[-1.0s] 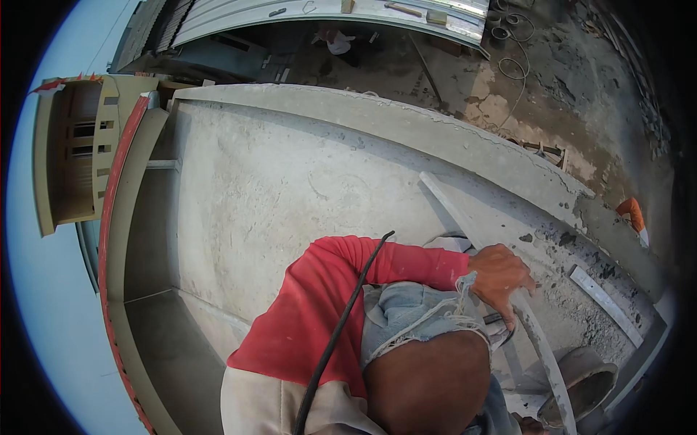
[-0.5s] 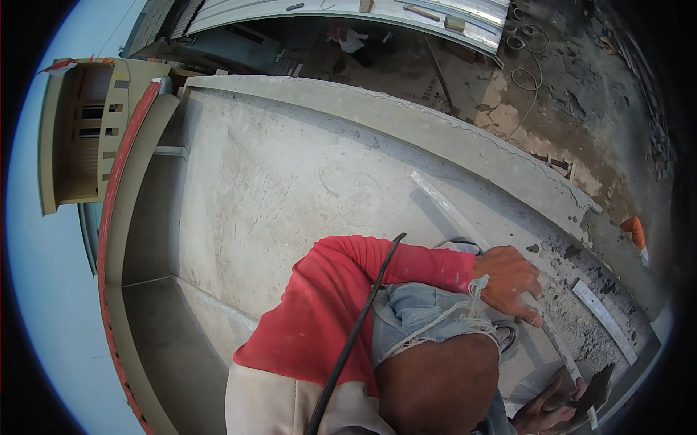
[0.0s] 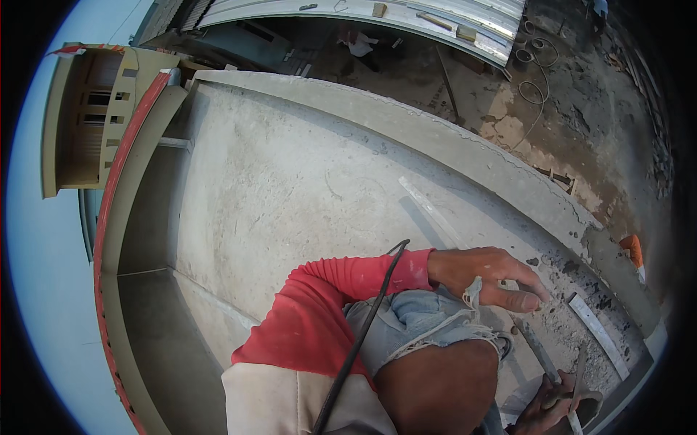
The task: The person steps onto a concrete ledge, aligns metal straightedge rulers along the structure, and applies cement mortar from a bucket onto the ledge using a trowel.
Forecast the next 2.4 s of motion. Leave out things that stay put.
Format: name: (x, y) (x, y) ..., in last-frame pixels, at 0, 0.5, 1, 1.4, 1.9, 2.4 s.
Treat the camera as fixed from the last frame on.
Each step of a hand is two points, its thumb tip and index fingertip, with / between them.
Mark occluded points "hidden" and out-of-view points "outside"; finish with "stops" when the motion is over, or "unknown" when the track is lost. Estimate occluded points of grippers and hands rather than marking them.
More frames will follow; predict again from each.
long metal straightedge: (517, 320) (506, 300) (528, 296) (568, 309) (585, 319) (593, 314)
trowel with wooden handle: (578, 377) (581, 368) (564, 347) (572, 387) (537, 424) (540, 399)
left hand: (530, 317)/(531, 294) (456, 304)/(481, 297) (489, 277)/(501, 265) (537, 294)/(563, 289) (556, 307)/(580, 305) (567, 302)/(593, 298)
right hand: (545, 386)/(554, 385) (545, 369)/(559, 363) (547, 352)/(569, 354) (533, 390)/(537, 389) (519, 417)/(520, 412) (518, 393)/(519, 388)

